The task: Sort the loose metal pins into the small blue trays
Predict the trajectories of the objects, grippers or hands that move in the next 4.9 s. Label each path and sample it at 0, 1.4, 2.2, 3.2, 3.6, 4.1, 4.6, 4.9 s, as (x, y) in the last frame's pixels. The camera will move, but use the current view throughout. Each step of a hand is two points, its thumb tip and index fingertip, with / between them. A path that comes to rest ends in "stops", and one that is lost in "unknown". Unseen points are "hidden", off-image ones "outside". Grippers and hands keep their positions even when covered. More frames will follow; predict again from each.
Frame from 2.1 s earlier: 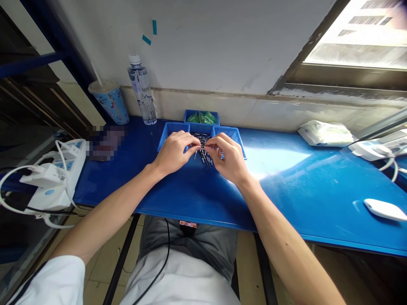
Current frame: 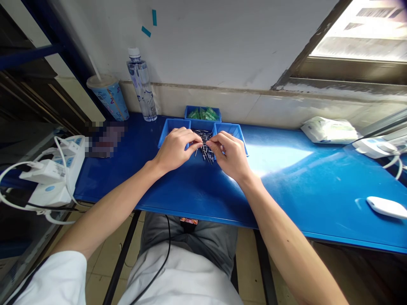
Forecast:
right hand: (208, 141)/(210, 148) (214, 139)/(210, 145) (208, 142)/(213, 151) (209, 141)/(208, 148) (206, 142)/(215, 155) (207, 142)/(208, 149) (209, 142)/(209, 149) (207, 142)/(212, 155)

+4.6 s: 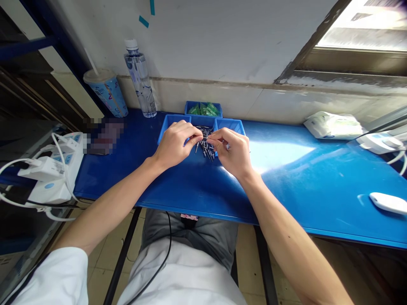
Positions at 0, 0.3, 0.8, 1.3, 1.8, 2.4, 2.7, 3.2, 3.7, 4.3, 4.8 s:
left hand: (203, 136)/(200, 140) (206, 140)/(204, 144) (204, 137)/(200, 142) (199, 152)/(203, 153) (200, 153)/(203, 153) (200, 150)/(203, 153) (200, 150)/(200, 153) (204, 142)/(205, 142) stops
right hand: (209, 138)/(210, 145) (208, 137)/(213, 151) (234, 121)/(231, 129) (245, 115)/(238, 122) (233, 121)/(229, 126) (229, 122)/(226, 128) (228, 123)/(226, 128) (209, 140)/(210, 144) (210, 141)/(207, 144) stops

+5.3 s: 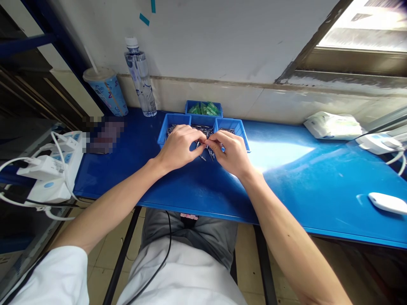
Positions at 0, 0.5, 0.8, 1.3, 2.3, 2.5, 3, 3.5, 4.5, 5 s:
left hand: (205, 144)/(206, 143) (201, 145)/(202, 145) (200, 142)/(201, 143) (204, 137)/(201, 140) (204, 136)/(201, 141) (203, 137)/(202, 142) (208, 138)/(206, 142) (199, 152)/(203, 151) (198, 147)/(203, 153) (202, 133)/(203, 137)
right hand: (207, 140)/(210, 147) (203, 143)/(208, 148) (203, 142)/(205, 140) (209, 138)/(207, 141) (213, 134)/(212, 142) (212, 136)/(209, 143) (212, 134)/(215, 147) (240, 120)/(235, 120) (211, 136)/(208, 139) (207, 138)/(205, 139)

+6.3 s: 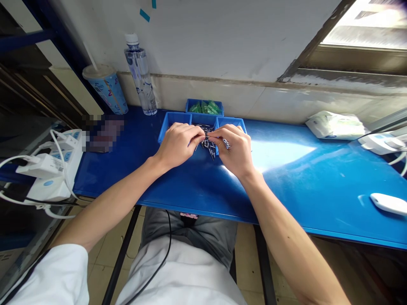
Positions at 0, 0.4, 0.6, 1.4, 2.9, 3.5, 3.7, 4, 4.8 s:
right hand: (211, 135)/(208, 140) (211, 136)/(209, 141) (210, 136)/(210, 143) (210, 136)/(210, 142) (211, 137)/(210, 143) (209, 136)/(219, 148) (209, 135)/(218, 148) (210, 135)/(212, 145) (211, 136)/(212, 142)

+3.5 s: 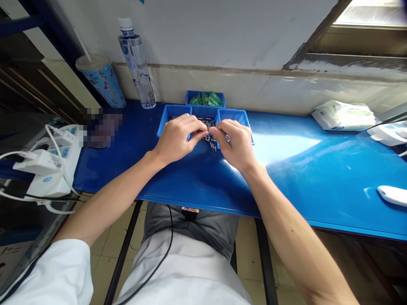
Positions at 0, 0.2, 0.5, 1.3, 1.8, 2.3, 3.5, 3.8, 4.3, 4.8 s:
right hand: (209, 128)/(220, 141) (210, 128)/(219, 141) (211, 128)/(213, 138) (211, 128)/(213, 135) (211, 128)/(214, 136) (211, 127)/(217, 139) (211, 128)/(215, 137) (211, 128)/(214, 137) (214, 129)/(214, 135) (211, 128)/(217, 142)

